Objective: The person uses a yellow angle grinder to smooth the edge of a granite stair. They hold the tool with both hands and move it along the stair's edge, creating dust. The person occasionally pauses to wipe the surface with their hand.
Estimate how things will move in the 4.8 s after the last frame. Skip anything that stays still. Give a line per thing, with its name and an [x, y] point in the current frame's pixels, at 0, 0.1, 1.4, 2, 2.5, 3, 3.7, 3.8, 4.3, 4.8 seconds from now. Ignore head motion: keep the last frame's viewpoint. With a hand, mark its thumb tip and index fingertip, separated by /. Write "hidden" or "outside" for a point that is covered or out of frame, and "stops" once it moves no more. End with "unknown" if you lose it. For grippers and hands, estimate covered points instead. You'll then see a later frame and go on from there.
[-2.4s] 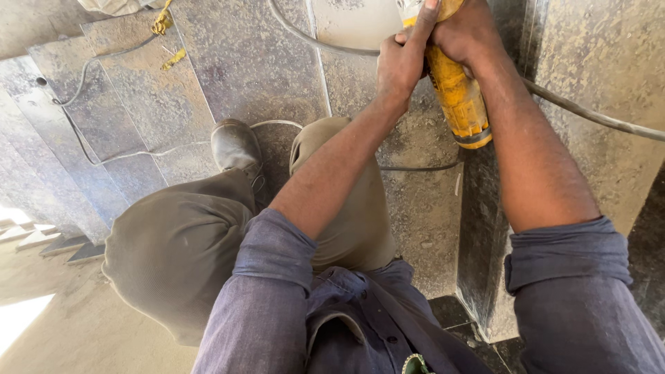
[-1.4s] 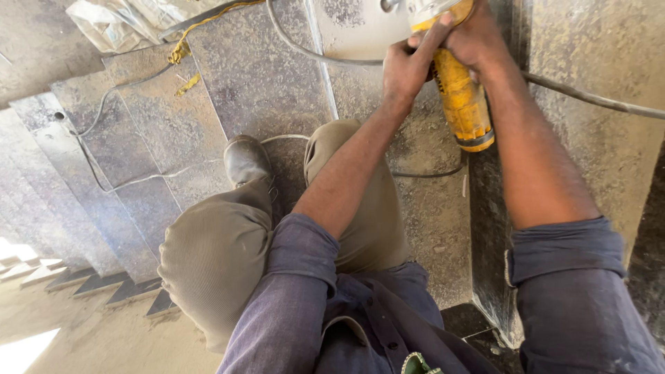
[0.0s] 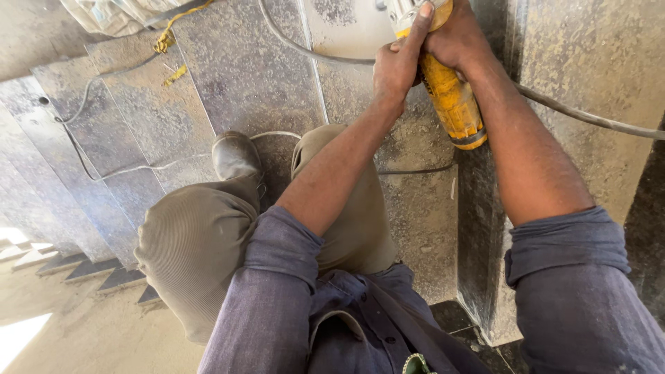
yellow angle grinder: [442, 71] [441, 73] [455, 62] [432, 38] [427, 20] [432, 20] [440, 9] [441, 9] [449, 6] [450, 8]
left hand: [424, 21]/[419, 51] [426, 20]/[417, 48] [450, 124]/[421, 48] [421, 78]/[424, 29] [439, 81]/[421, 10] [445, 74]/[425, 3] [450, 67]/outside [450, 68]/outside [456, 67]/outside [458, 66]/outside
right hand: [413, 37]/[427, 10] [411, 36]/[422, 13] [440, 45]/[501, 5] [414, 53]/outside outside unknown

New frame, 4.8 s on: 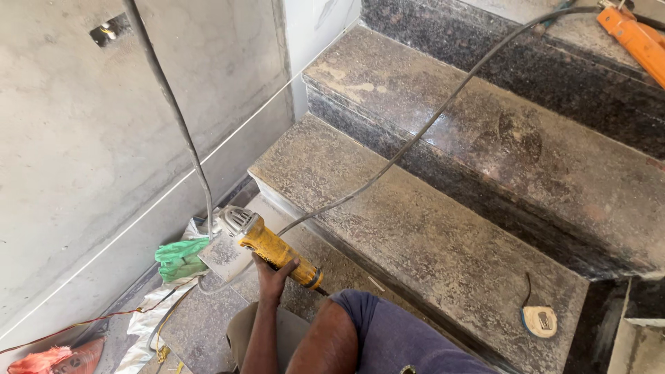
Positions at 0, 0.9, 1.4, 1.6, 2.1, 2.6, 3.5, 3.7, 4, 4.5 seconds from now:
yellow angle grinder: [270, 247] [278, 261] [298, 257] [301, 256] [313, 251] [317, 250] [316, 262] stops
left hand: [295, 261]/[268, 245] [276, 236]/[219, 245] [326, 272]/[291, 256] [328, 273]/[296, 254] [337, 275]/[297, 249] [339, 276]/[298, 248] [329, 274]/[320, 262] [328, 273]/[315, 265] [327, 273]/[317, 264] [331, 272]/[307, 262]
right hand: [341, 178]/[267, 155] [281, 238]/[223, 246] [316, 245]/[291, 224] [312, 252]/[313, 224] [304, 245]/[308, 236] [307, 246]/[310, 236] [304, 270]/[308, 245] [302, 269]/[307, 246] [302, 269]/[307, 247] [299, 267]/[301, 246]

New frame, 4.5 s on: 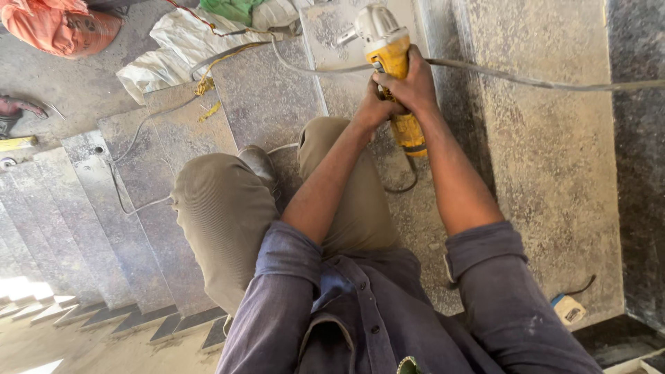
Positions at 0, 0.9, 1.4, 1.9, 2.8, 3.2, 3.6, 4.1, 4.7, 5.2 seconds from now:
yellow angle grinder: [395, 81] [414, 75] [409, 74] [411, 73] [410, 77] [411, 80] [416, 77] [413, 77] [407, 73] [406, 75]
left hand: [404, 108]/[380, 73] [416, 98]/[393, 57] [409, 96]/[389, 57] [408, 95]/[388, 58] [407, 90]/[393, 60] [404, 91]/[396, 59] [406, 85]/[395, 59] [400, 64]/[386, 64] [393, 53]/[393, 60] [397, 48]/[386, 63]
right hand: [377, 76]/[395, 51] [409, 61]/[433, 34] [400, 67]/[423, 36] [403, 63]/[427, 33] [404, 67]/[441, 35] [403, 64]/[443, 36] [405, 53]/[437, 35] [389, 50]/[400, 43] [378, 53]/[397, 45] [380, 52]/[393, 50]

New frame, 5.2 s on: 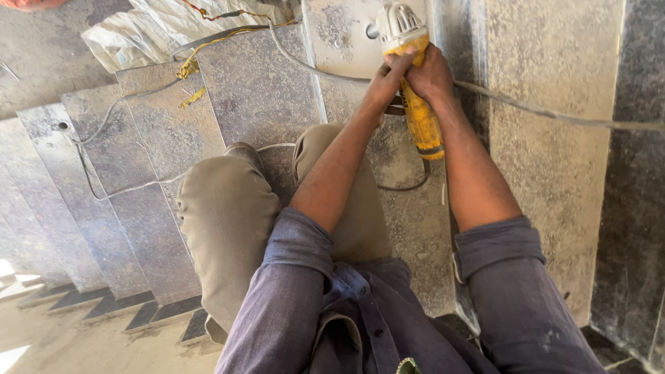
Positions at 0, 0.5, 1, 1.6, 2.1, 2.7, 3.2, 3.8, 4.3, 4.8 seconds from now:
left hand: [410, 53]/[393, 65] [408, 47]/[401, 64] [401, 45]/[399, 63] [399, 48]/[394, 61] [399, 48]/[396, 62] [398, 47]/[395, 60] stops
right hand: [391, 54]/[403, 54] [386, 57]/[398, 54] [386, 58]/[398, 56] [377, 64]/[393, 53] [380, 63]/[394, 56] [377, 63]/[393, 54] [375, 61]/[389, 50] [375, 60]/[391, 50] [376, 56]/[392, 51] [376, 55]/[391, 51]

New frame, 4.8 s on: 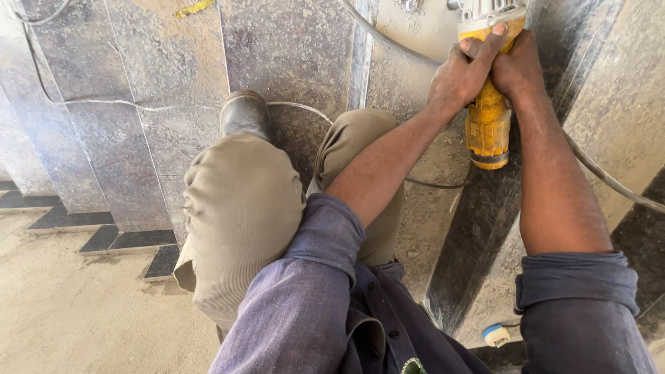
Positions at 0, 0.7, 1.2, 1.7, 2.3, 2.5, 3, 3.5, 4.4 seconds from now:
left hand: [500, 34]/[459, 49] [495, 36]/[456, 50] [489, 36]/[456, 46] [488, 37]/[456, 48] [485, 38]/[457, 51] [492, 37]/[456, 48] [498, 31]/[460, 53] [487, 34]/[455, 49] [496, 36]/[461, 57]
right hand: [471, 40]/[485, 37] [464, 44]/[483, 33] [463, 42]/[479, 33] [462, 45]/[475, 33] [459, 44]/[477, 32] [463, 43]/[477, 37] [461, 43]/[475, 36] [456, 45]/[470, 32] [463, 44]/[474, 46]

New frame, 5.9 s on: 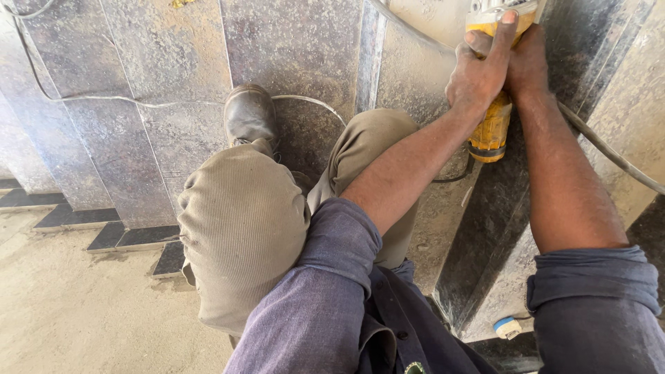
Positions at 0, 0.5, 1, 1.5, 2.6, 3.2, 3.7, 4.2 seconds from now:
yellow angle grinder: [496, 71] [498, 68] [492, 61] [494, 57] [527, 67] [630, 184] [617, 237] [628, 286]
left hand: [509, 27]/[468, 45] [513, 27]/[495, 32] [502, 21]/[485, 24] [498, 19]/[474, 19] [529, 65]/[502, 28] [550, 225]/[582, 161] [566, 212]/[613, 207] [514, 247]/[563, 247]
right hand: [474, 41]/[494, 28] [479, 33]/[491, 25] [468, 28]/[502, 22] [478, 24]/[486, 23] [514, 33]/[533, 16] [662, 194]/outside [591, 269]/[582, 258] [609, 254]/[641, 239]

